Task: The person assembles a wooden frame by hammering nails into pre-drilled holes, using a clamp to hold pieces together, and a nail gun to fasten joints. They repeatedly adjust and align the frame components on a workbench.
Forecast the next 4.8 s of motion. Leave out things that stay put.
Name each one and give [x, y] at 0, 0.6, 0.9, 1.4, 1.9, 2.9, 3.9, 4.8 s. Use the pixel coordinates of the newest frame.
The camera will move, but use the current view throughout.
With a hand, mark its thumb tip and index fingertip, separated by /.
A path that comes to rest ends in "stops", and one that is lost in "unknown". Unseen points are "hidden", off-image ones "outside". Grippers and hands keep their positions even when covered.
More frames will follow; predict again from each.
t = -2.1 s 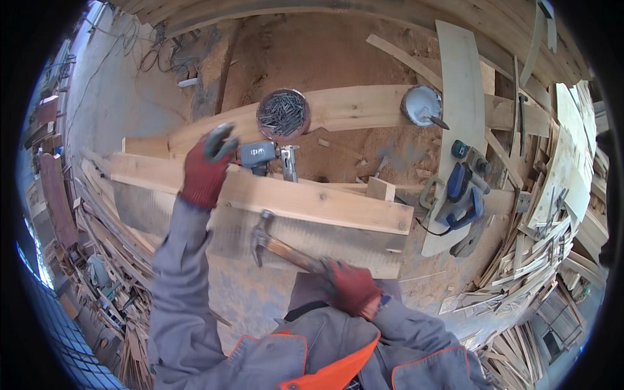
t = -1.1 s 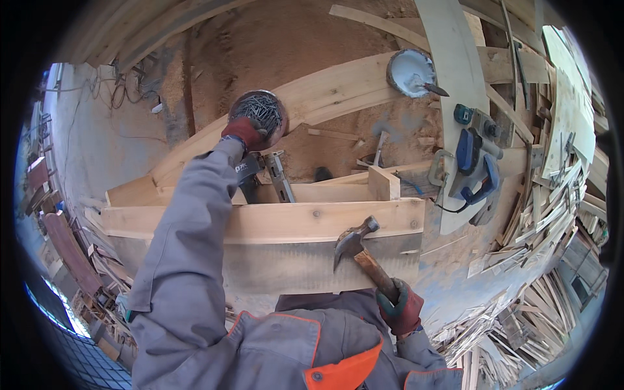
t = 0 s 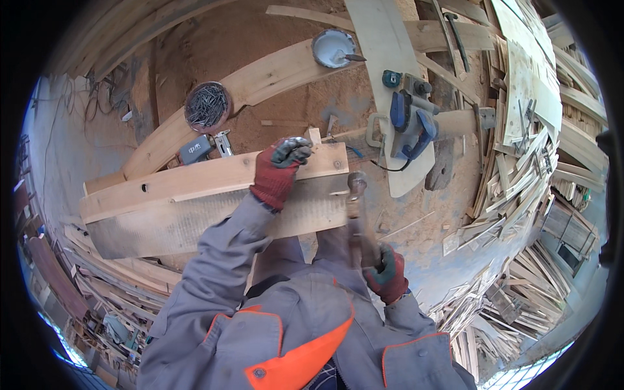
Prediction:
claw hammer with wooden handle: [357, 226] [383, 188] [351, 187] [364, 181] [381, 189] [346, 178] [300, 241] [346, 232]
curved wooden frame assembly: [215, 200] [215, 200] [215, 200] [215, 200] [233, 194] [208, 197] [252, 175] [248, 186]
left hand: [302, 151]/[303, 143] [307, 152]/[308, 140] [305, 153]/[309, 139] [301, 145]/[296, 128] [281, 137]/[261, 148] [283, 131]/[267, 145] [242, 127]/[227, 134] [260, 125]/[263, 116]
right hand: [362, 262]/[371, 244] [381, 243]/[387, 226] [366, 230]/[368, 215] [371, 234]/[376, 224] [377, 236]/[380, 229] [364, 226]/[369, 212] [327, 274]/[335, 251] [344, 225]/[340, 233]

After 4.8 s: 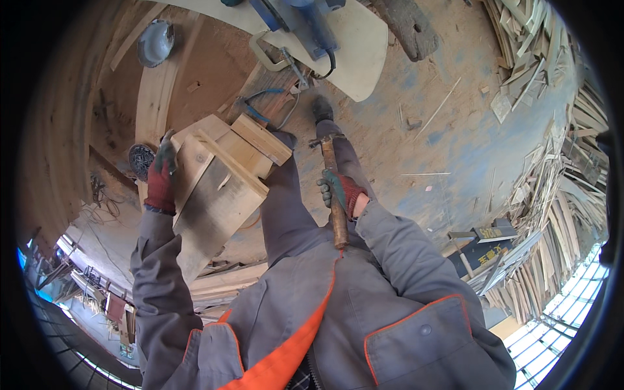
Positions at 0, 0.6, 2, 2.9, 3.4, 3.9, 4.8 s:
claw hammer with wooden handle: [331, 175] [327, 177] [350, 160] [356, 305] [258, 171] [257, 149] [261, 189]
curved wooden frame assembly: [213, 195] [214, 196] [189, 238] [190, 238] [186, 240] [179, 241] [177, 246]
left hand: [165, 157]/[168, 143] [173, 149]/[173, 137] [208, 140]/[205, 139] [197, 138]/[180, 129] [191, 141]/[173, 132] [183, 151]/[169, 142] [177, 148]/[166, 139]
right hand: [324, 170]/[323, 181] [319, 174]/[319, 186] [353, 186]/[359, 190] [273, 272]/[270, 254] [296, 227]/[294, 211] [283, 215]/[282, 202] [296, 237]/[293, 221]

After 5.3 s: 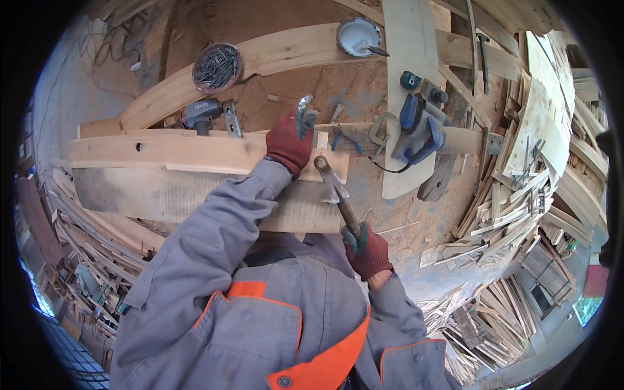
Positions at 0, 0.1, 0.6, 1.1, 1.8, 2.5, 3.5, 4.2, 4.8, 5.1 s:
claw hammer with wooden handle: [342, 203] [343, 200] [357, 194] [347, 194] [448, 323] [346, 196] [398, 242] [373, 259] [389, 302] [376, 325]
left hand: [310, 123]/[305, 100] [312, 121]/[306, 99] [309, 125]/[303, 102] [310, 116]/[306, 99] [310, 115]/[307, 99] [310, 118]/[305, 98] [233, 213]/[234, 203] [293, 181]/[298, 180] [291, 180]/[294, 183] [287, 177]/[289, 175]
right hand: [347, 240]/[354, 236] [349, 238]/[355, 231] [355, 235]/[361, 228] [350, 237]/[359, 229] [398, 254]/[383, 258] [348, 241]/[359, 233] [392, 242]/[396, 246] [384, 241]/[390, 245] [392, 245]/[386, 253] [377, 263]/[365, 269]

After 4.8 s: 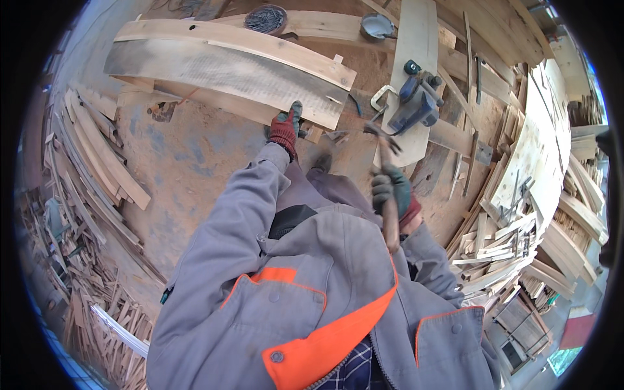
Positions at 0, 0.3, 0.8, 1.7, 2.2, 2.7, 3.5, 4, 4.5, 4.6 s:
claw hammer with wooden handle: [386, 171] [368, 189] [413, 176] [397, 148] stops
pale metal C-clamp: [382, 99] [382, 99] [382, 99] [382, 99] [382, 96] [379, 102] [376, 111] [315, 159] [324, 151] [326, 152]
curved wooden frame assembly: [232, 70] [230, 69] [244, 69] [243, 76] [246, 77] [232, 71] [236, 68] stops
left hand: [297, 103]/[297, 113] [294, 103]/[293, 110] [292, 100]/[289, 109] [270, 125]/[270, 142] [280, 125]/[279, 133] [289, 135]/[284, 134] [296, 154]/[296, 151] [312, 165]/[317, 163] [302, 131]/[313, 136] [301, 132]/[312, 137]
right hand: [385, 163]/[378, 172] [367, 177]/[353, 183] [398, 179]/[403, 185] [349, 108]/[349, 100] [370, 105]/[382, 100] [372, 103]/[389, 96] [365, 127]/[375, 119] [325, 197]/[322, 176] [354, 153]/[350, 156] [355, 152]/[349, 155]

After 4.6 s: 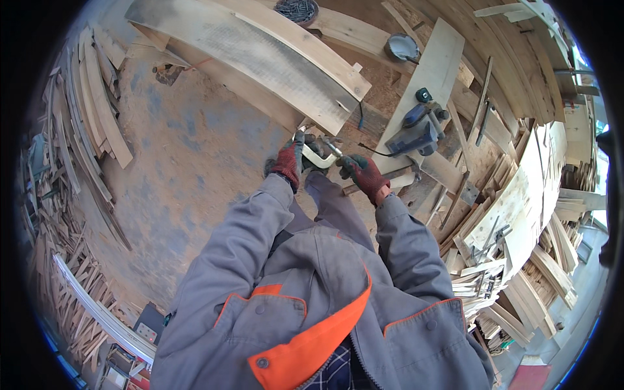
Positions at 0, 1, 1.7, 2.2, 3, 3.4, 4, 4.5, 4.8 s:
pale metal C-clamp: [320, 156] [324, 168] [327, 167] [325, 168] [326, 170] [327, 167] [322, 161] [322, 151] [321, 150]
left hand: [300, 130]/[310, 137] [306, 146]/[315, 147] [309, 143]/[318, 147] [307, 145]/[316, 148] [306, 149]/[315, 152] [304, 146]/[313, 147] [300, 140]/[310, 146] [307, 137]/[311, 137] [303, 135]/[309, 135]
right hand: [348, 163]/[341, 164] [341, 174]/[343, 164] [345, 175]/[349, 166] [343, 176]/[346, 167] [349, 179]/[351, 170] [347, 174]/[351, 165] [348, 164]/[354, 157] [348, 162]/[359, 156] [346, 157]/[357, 151]

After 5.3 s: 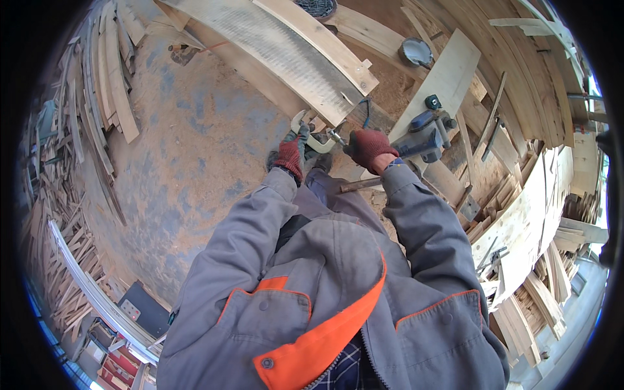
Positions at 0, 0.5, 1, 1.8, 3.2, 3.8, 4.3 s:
pale metal C-clamp: [318, 140] [326, 142] [328, 136] [327, 137] [330, 141] [328, 142] [327, 147]
left hand: [304, 124]/[310, 125] [308, 127]/[313, 125] [311, 119]/[317, 120] [309, 116]/[318, 122] [312, 118]/[321, 129] [313, 120]/[323, 132] [313, 121]/[323, 139]
right hand: [353, 150]/[358, 149] [346, 153]/[355, 149] [346, 146]/[358, 140] [375, 145]/[358, 159] [375, 147]/[362, 154] [374, 151]/[364, 160] [362, 171]/[374, 152]

